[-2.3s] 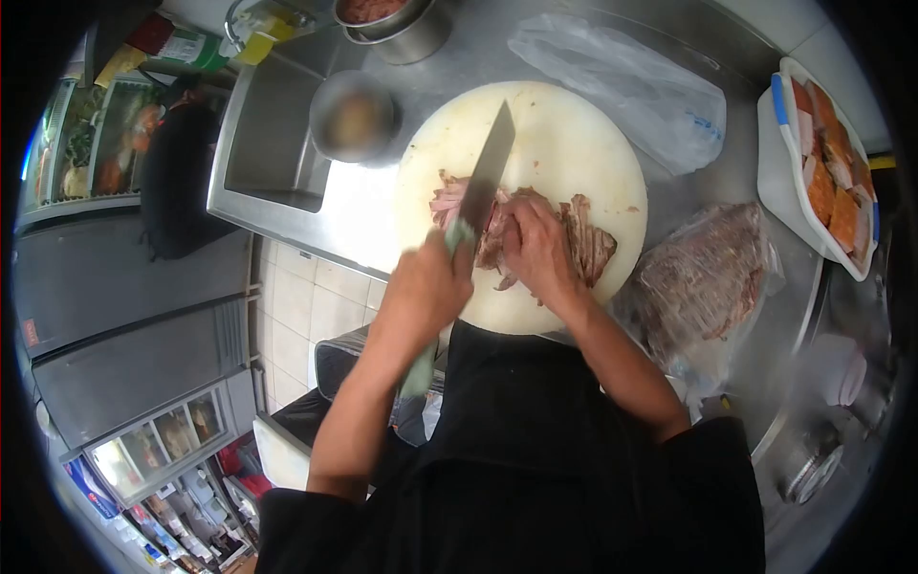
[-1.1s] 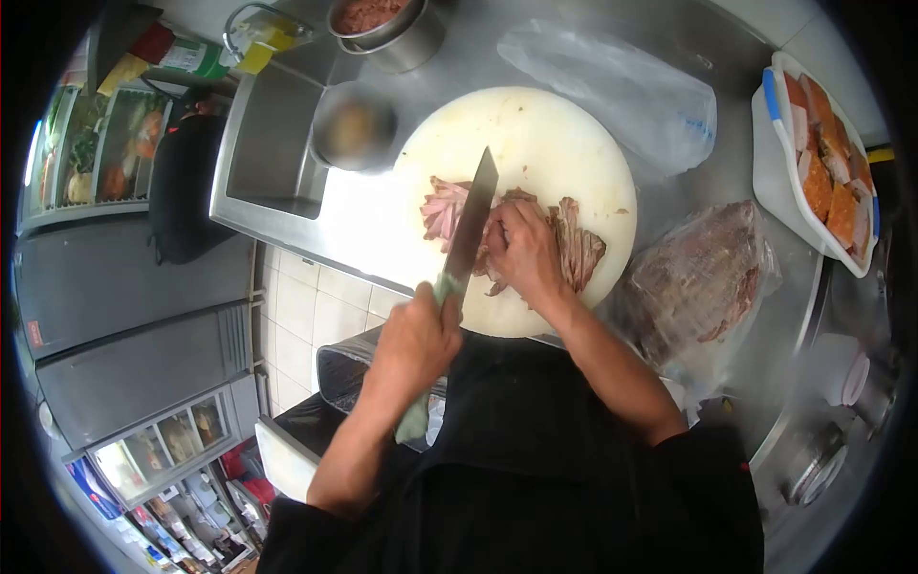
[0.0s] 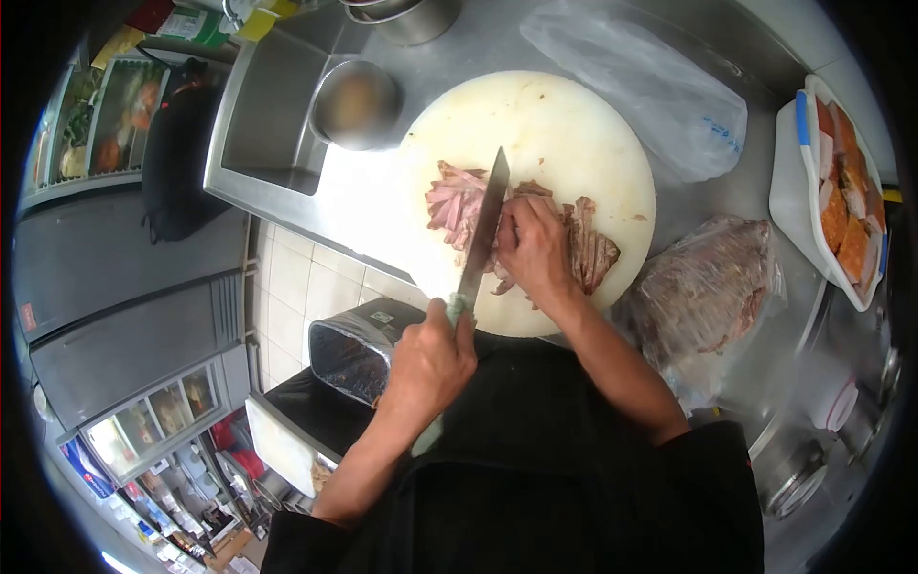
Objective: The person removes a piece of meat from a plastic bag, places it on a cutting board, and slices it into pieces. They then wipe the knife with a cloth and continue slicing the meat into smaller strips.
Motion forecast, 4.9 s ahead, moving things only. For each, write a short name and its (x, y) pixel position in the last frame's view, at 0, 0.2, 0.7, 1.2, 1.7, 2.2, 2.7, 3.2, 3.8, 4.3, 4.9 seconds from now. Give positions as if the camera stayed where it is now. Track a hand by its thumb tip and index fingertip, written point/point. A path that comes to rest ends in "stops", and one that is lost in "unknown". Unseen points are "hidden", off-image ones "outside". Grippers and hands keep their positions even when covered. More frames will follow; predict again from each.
steel cleaver: (482, 237) (496, 176) (501, 130) (499, 178) (495, 129) (380, 158) (388, 221) (460, 244) (490, 248) (505, 173) (499, 234)
light green cloth: (427, 433) (455, 361) (447, 324) (461, 369) (459, 310) (410, 358) (385, 395) (427, 425) (442, 444) (465, 359) (453, 429)
left hand: (465, 309)/(446, 312) (482, 260)/(466, 261) (487, 193)/(469, 200) (485, 257)/(469, 255) (480, 191)/(467, 194) (427, 259)/(423, 262) (396, 313)/(402, 308) (449, 327)/(438, 316) (476, 324)/(457, 327) (492, 242)/(475, 246) (486, 312)/(463, 311)
right hand: (513, 213)/(509, 208) (511, 213)/(507, 205) (512, 225)/(511, 203) (517, 213)/(511, 206) (515, 215)/(511, 208) (457, 280)/(460, 269) (408, 337)/(413, 328) (512, 236)/(509, 220) (514, 230)/(513, 222) (518, 231)/(514, 222) (523, 232)/(520, 220)

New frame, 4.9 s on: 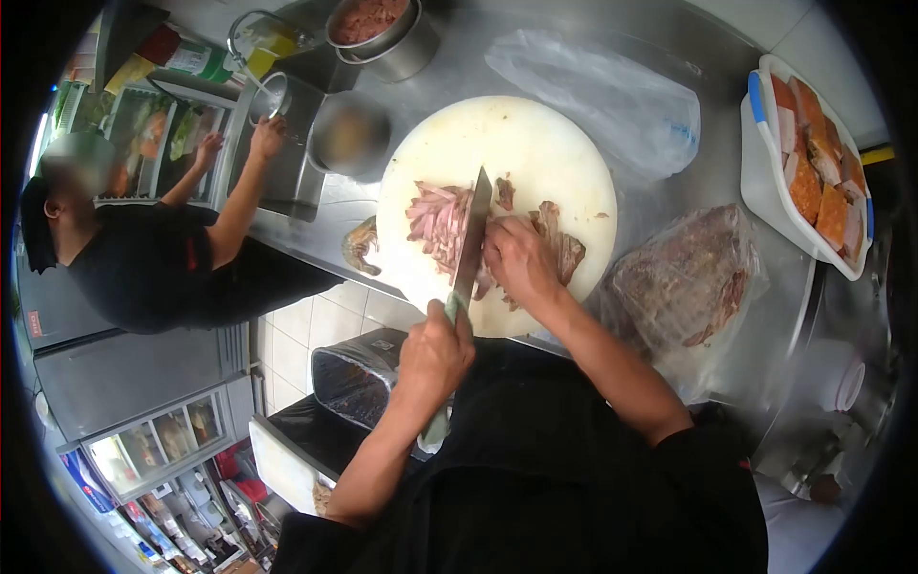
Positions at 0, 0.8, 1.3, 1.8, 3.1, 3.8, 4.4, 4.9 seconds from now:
steel cleaver: (470, 241) (469, 182) (475, 200) (480, 152) (477, 168) (469, 233) (475, 250) (479, 176)
light green cloth: (436, 423) (433, 367) (444, 374) (459, 325) (451, 331) (446, 416) (442, 434) (446, 365)
left hand: (463, 312)/(442, 313) (457, 241)/(444, 258) (466, 268)/(450, 270) (475, 220)/(464, 230) (465, 224)/(458, 226) (462, 303)/(446, 310) (462, 321)/(450, 330) (473, 241)/(459, 256)
right hand: (494, 239)/(490, 228) (495, 240)/(494, 228) (492, 233)/(492, 226) (494, 241)/(490, 225) (499, 242)/(495, 223) (502, 237)/(508, 211) (501, 238)/(503, 209) (505, 237)/(505, 220)

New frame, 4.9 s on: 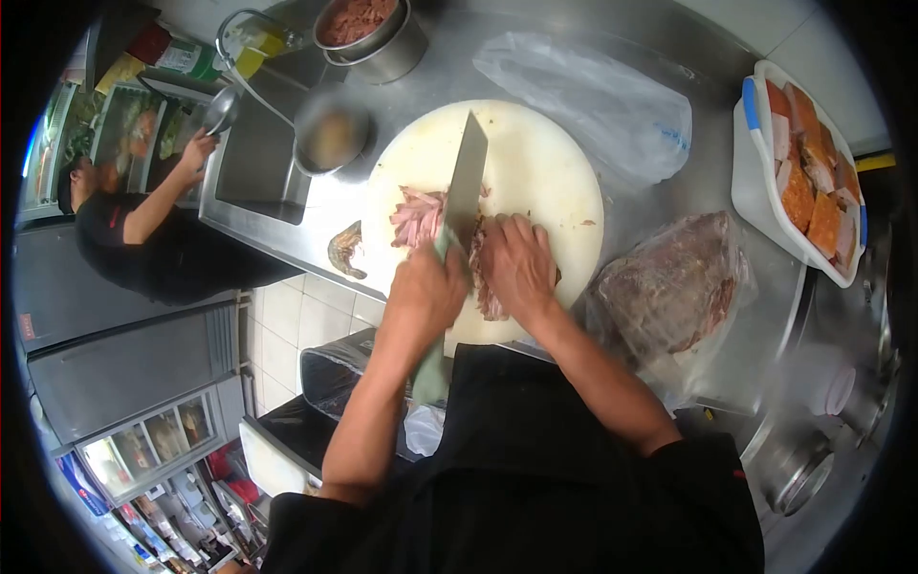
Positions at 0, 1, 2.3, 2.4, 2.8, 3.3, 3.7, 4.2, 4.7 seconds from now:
steel cleaver: (465, 184) (473, 252) (474, 248) (476, 266) (484, 167) (486, 224) (478, 258) (481, 199) (485, 190)
light green cloth: (430, 373) (444, 429) (431, 439) (439, 454) (453, 347) (467, 400) (442, 446) (447, 388) (474, 369)
sliced cooked meat: (485, 261) (486, 266) (493, 273) (495, 278) (495, 278) (493, 268) (496, 272) stops
left hand: (457, 250)/(444, 264) (466, 322)/(449, 326) (456, 315)/(441, 330) (459, 337)/(445, 346) (477, 227)/(462, 244) (485, 287)/(472, 298) (466, 330)/(451, 343) (471, 266)/(460, 288) (482, 254)/(475, 267)
right hand: (490, 244)/(491, 227) (496, 246)/(492, 234) (505, 247)/(502, 238) (501, 249)/(503, 238) (502, 254)/(503, 246) (504, 255)/(504, 241) (505, 251)/(509, 244) (505, 248)/(508, 244) (503, 254)/(503, 226)

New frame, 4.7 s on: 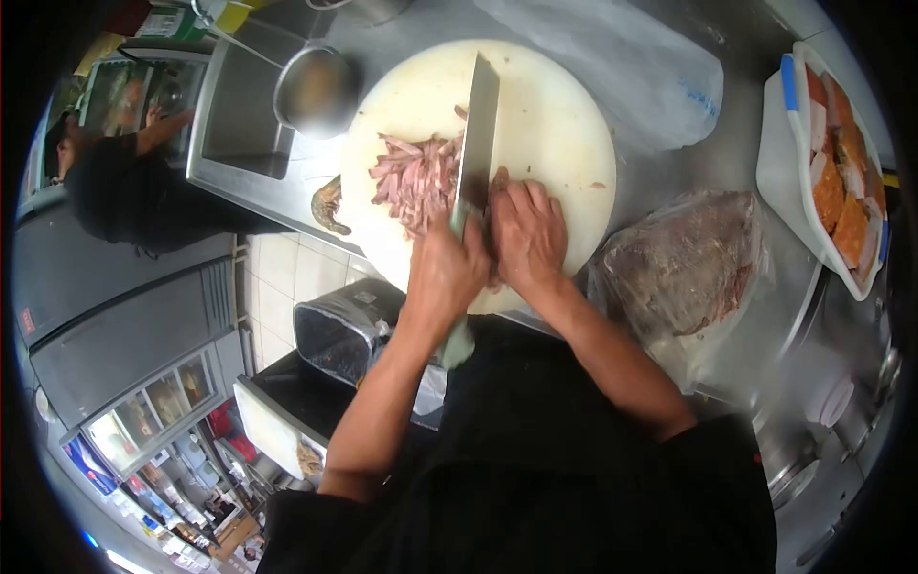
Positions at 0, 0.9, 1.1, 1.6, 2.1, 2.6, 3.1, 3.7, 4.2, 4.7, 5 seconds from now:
steel cleaver: (478, 141) (471, 215) (480, 184) (479, 164) (484, 172) (486, 226) (488, 227) (489, 222) (474, 126) (429, 223) (397, 249)
light green cloth: (458, 344) (436, 423) (463, 385) (437, 382) (469, 378) (457, 431) (452, 439) (452, 435) (451, 338) (434, 427) (415, 435)
sliced cooked meat: (493, 232) (496, 227) (494, 232) (505, 235) (503, 233) (504, 224) (508, 225) (515, 232) (508, 233) (490, 214) (490, 214)
left hand: (471, 215)/(464, 228) (459, 293)/(450, 311) (478, 262)/(466, 275) (466, 231)/(453, 253) (480, 243)/(468, 252) (476, 305)/(459, 317) (477, 306)/(458, 315) (475, 299)/(459, 317) (462, 198)/(454, 211) (420, 309)/(421, 318) (392, 328)/(402, 341)
right hand: (497, 214)/(498, 183) (505, 208)/(505, 176) (501, 216)/(500, 200) (518, 207)/(522, 186) (508, 210)/(505, 198) (515, 208)/(511, 196) (509, 210)/(515, 193) (528, 208)/(528, 197) (525, 207)/(520, 201) (522, 105)/(503, 75) (502, 147)/(488, 142)

